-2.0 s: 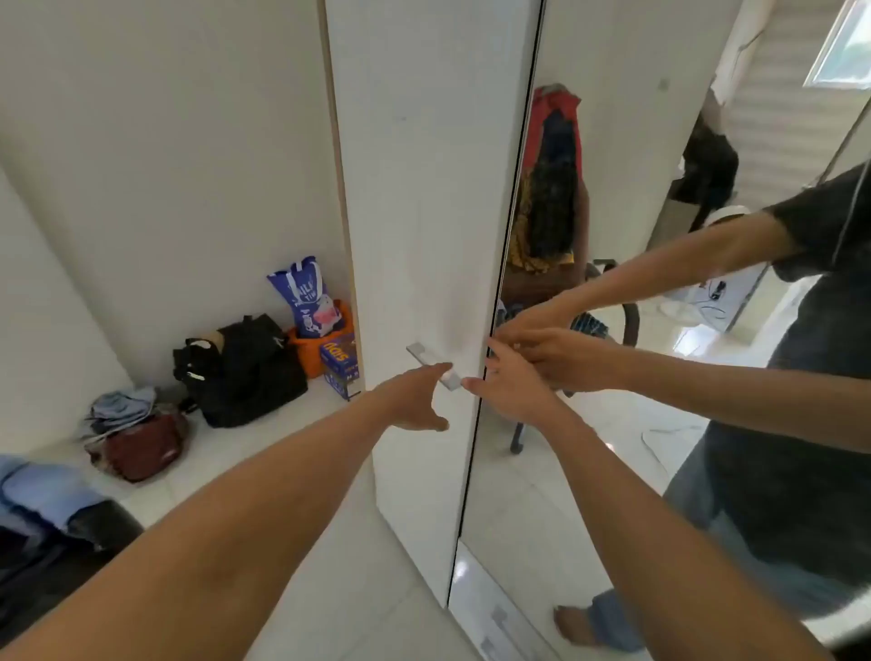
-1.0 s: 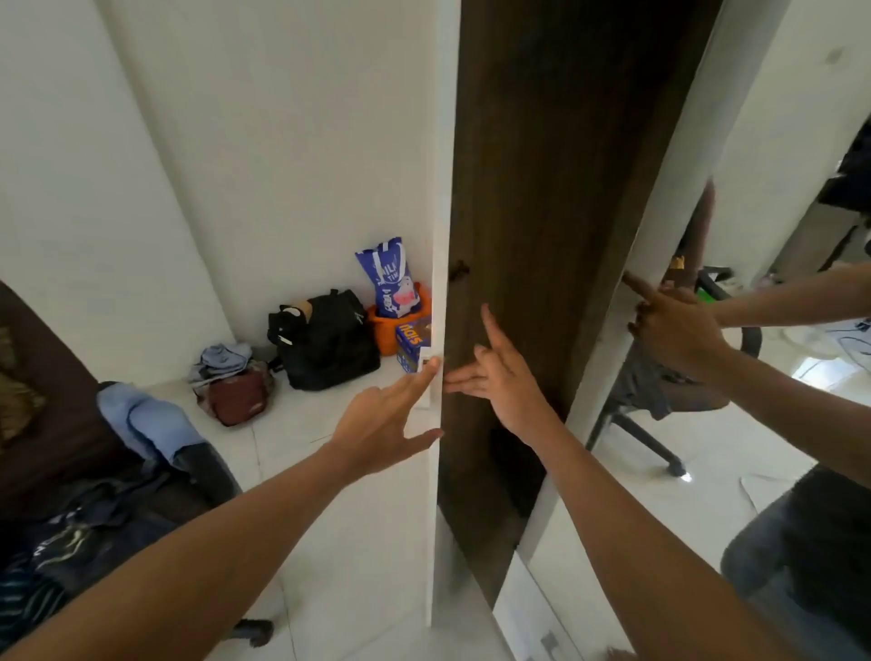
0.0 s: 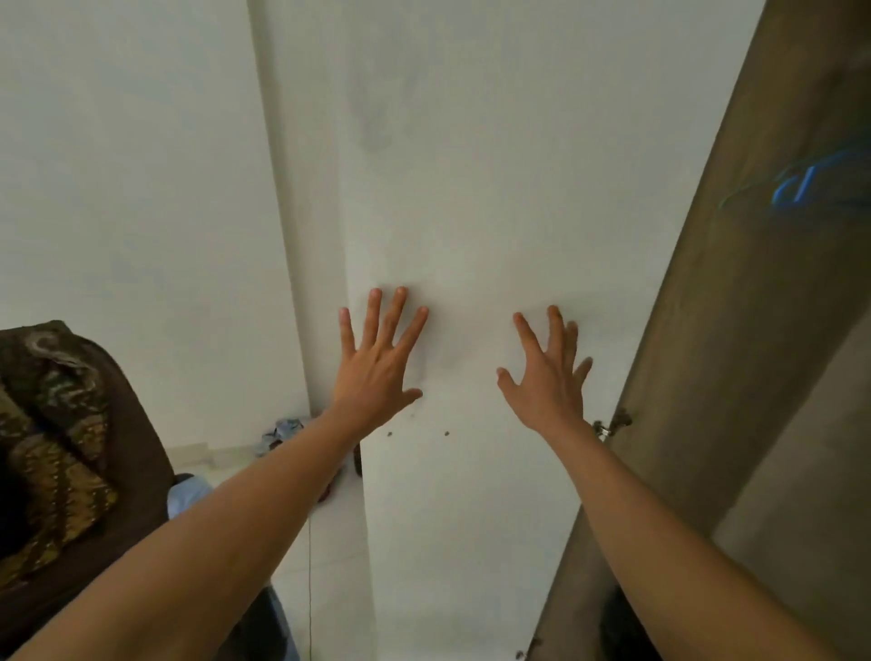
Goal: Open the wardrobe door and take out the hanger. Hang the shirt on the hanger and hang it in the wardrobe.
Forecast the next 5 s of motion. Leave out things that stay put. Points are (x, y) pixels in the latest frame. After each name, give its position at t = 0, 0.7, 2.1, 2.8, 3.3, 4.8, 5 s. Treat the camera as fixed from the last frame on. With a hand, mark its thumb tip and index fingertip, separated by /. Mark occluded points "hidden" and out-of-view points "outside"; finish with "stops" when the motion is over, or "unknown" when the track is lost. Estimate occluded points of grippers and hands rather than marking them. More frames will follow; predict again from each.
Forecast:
white wardrobe door: (497, 273) (493, 190) (621, 28) (621, 28) (621, 28) hidden hidden
blue plastic hanger: (823, 174) (823, 174) outside outside (667, 116) outside outside
left hand: (420, 397)/(416, 306) (639, 268)/(635, 200) outside (830, 167)/outside (607, 213)/(633, 26) outside outside
right hand: (503, 369)/(520, 315) (679, 282)/(736, 230) (866, 191)/outside (831, 191)/outside (607, 226)/(719, 20) outside outside

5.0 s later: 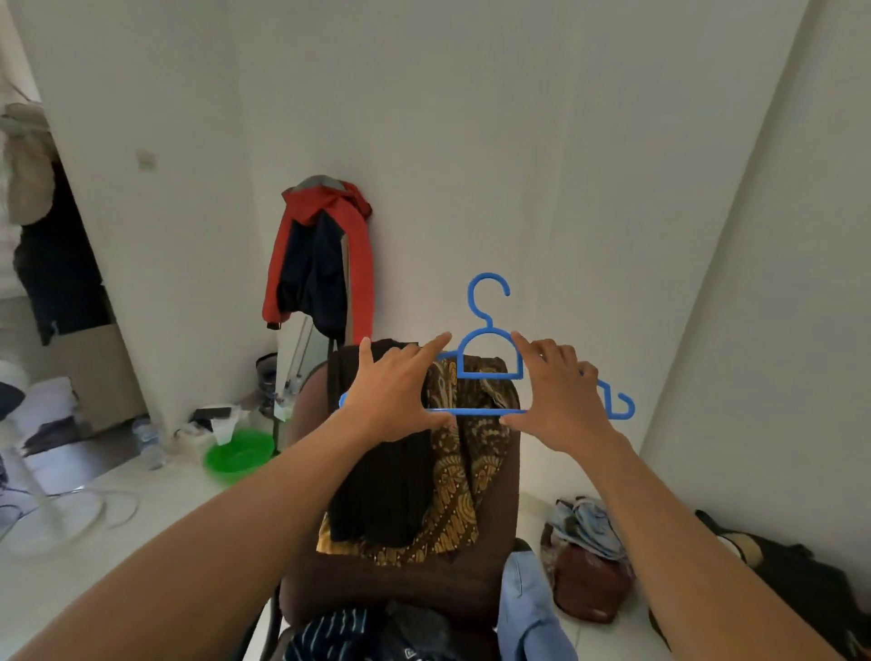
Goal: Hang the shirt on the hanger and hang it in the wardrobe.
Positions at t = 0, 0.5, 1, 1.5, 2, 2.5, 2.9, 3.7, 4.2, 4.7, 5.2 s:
blue plastic hanger: (489, 369) (554, 359) (570, 350) (565, 358) (562, 362) (578, 359) (572, 366) (583, 359) (564, 314) (565, 249) (584, 143)
brown batik shirt: (456, 470) (456, 470) (461, 450) (460, 455) (455, 471) (455, 473) (460, 476) (456, 469) (474, 433) (506, 365) (488, 312)
left hand: (456, 415)/(447, 330) (450, 371)/(450, 344) (453, 365)/(459, 362) (465, 397)/(468, 397) (483, 427)/(483, 422) (466, 365)/(466, 370) (477, 408)/(472, 406) (476, 355)/(470, 359) (485, 294)/(498, 281) (553, 204)/(564, 180) (546, 182)/(571, 74)
right hand: (499, 412)/(518, 330) (554, 392)/(578, 333) (573, 382)/(590, 328) (567, 389)/(581, 336) (564, 392)/(580, 341) (578, 388)/(599, 341) (572, 396)/(593, 347) (584, 390)/(604, 339) (564, 348)/(589, 293) (562, 282)/(596, 222) (568, 190)/(628, 105)

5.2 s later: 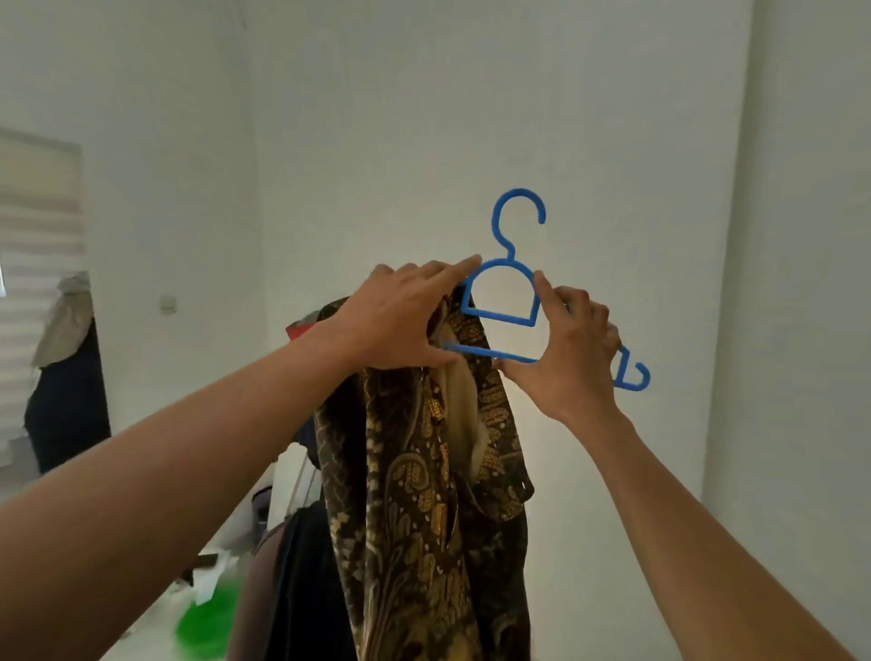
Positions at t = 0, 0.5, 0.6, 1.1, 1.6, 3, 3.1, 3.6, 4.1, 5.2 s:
blue plastic hanger: (499, 312) (333, 172) (290, 145) (149, 165) (97, 216) (274, 274) (309, 289) (380, 316) hidden hidden
brown batik shirt: (429, 484) (283, 462) (250, 466) (233, 488) (246, 500) (334, 561) (350, 567) (365, 642) outside hidden
left hand: (463, 354)/(474, 256) (318, 246)/(301, 103) (279, 228)/(256, 72) (127, 272)/(112, 110) (121, 308)/(78, 105) (219, 216)/(235, 194) (216, 224)/(242, 219) (280, 314)/(281, 242) (221, 584)/(268, 160) unknown
right hand: (495, 354)/(540, 275) (341, 366)/(382, 287) (329, 394)/(349, 325) (375, 230)/(444, 148) (418, 268)/(418, 212) (320, 356)/(287, 156) (348, 367)/(332, 178) (394, 411)/(421, 205) outside unknown

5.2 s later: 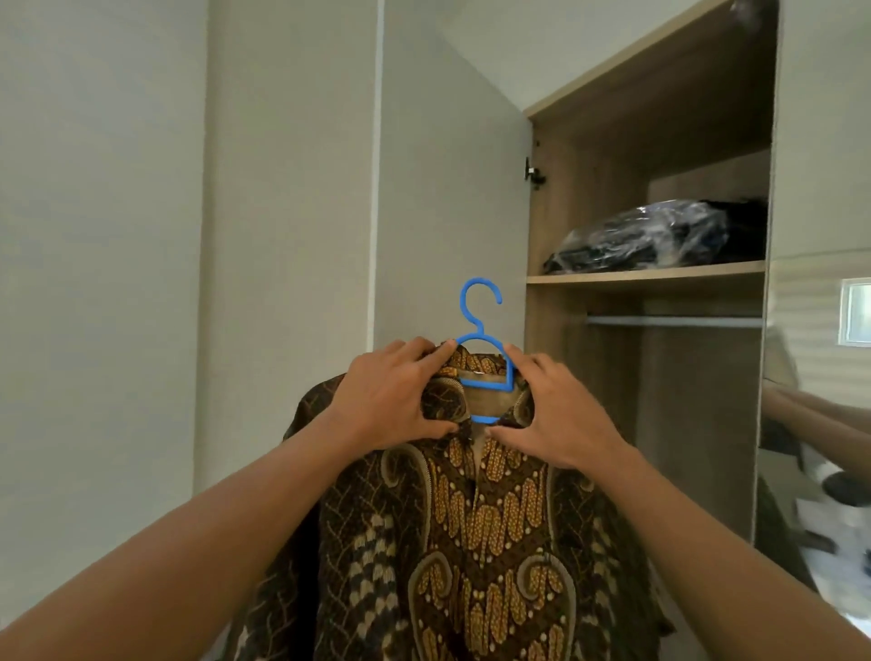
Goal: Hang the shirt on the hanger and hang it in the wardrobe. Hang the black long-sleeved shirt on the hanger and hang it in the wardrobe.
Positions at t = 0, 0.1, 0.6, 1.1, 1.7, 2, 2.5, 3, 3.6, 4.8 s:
blue plastic hanger: (483, 380) (501, 378) (585, 368) (631, 346) (651, 362) (647, 360) (651, 353) stops
teal wire hanger: hidden hidden hidden (590, 353) (590, 353) (590, 353) (583, 352) (588, 354) (590, 361) (513, 342)
brown batik shirt: (463, 545) (481, 525) (559, 450) (619, 406) (633, 419) (627, 412) (617, 404) stops
left hand: (461, 418)/(453, 330) (485, 413)/(477, 332) (576, 392)/(573, 336) (621, 365)/(614, 323) (640, 389)/(634, 345) (638, 389)/(635, 339) (583, 338)/(580, 316) (593, 357)/(587, 330) (576, 383)/(578, 341) (502, 375)/(498, 330)
right hand: (483, 425)/(505, 340) (503, 419)/(525, 342) (593, 403)/(614, 345) (629, 378)/(644, 333) (651, 395)/(672, 351) (654, 392)/(680, 344) (596, 331)/(598, 326) (594, 352)/(591, 343) (596, 375)/(595, 348) (506, 386)/(516, 322)

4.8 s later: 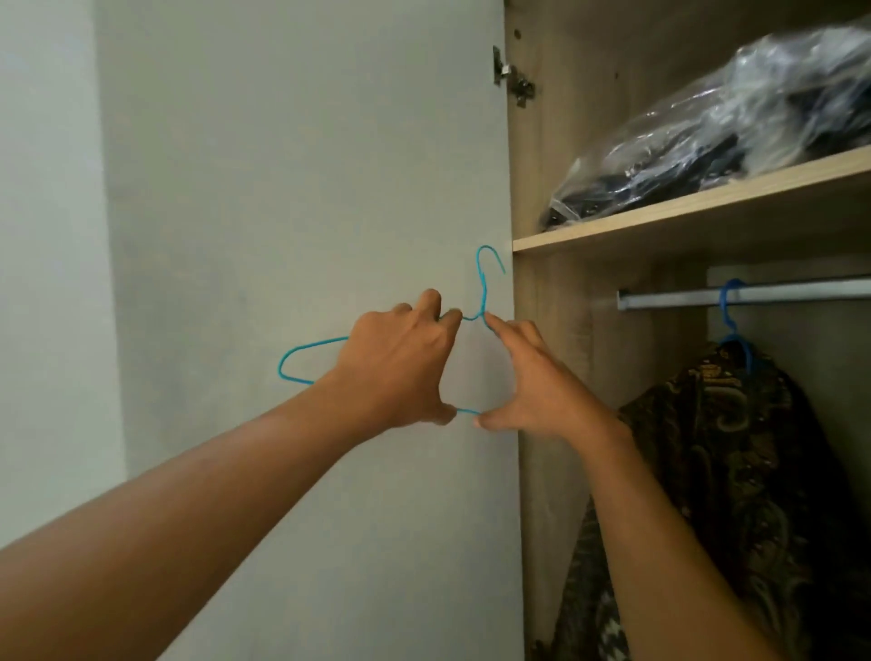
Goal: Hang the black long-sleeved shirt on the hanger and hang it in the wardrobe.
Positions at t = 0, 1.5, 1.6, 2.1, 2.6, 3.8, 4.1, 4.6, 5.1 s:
teal wire hanger: (479, 348) outside outside outside outside outside outside outside outside
left hand: (452, 412)/(444, 330) outside outside outside outside outside outside outside outside
right hand: (468, 428)/(484, 313) outside outside outside outside outside outside outside outside

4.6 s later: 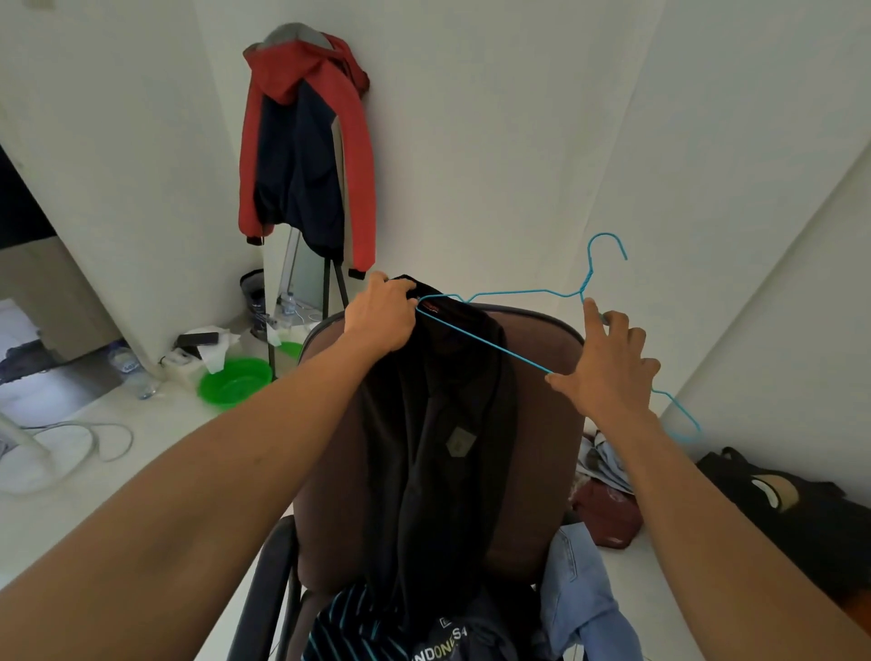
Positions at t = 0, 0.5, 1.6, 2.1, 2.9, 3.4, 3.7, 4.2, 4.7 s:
left hand: (414, 294)/(409, 280) (383, 305)/(407, 284) unknown

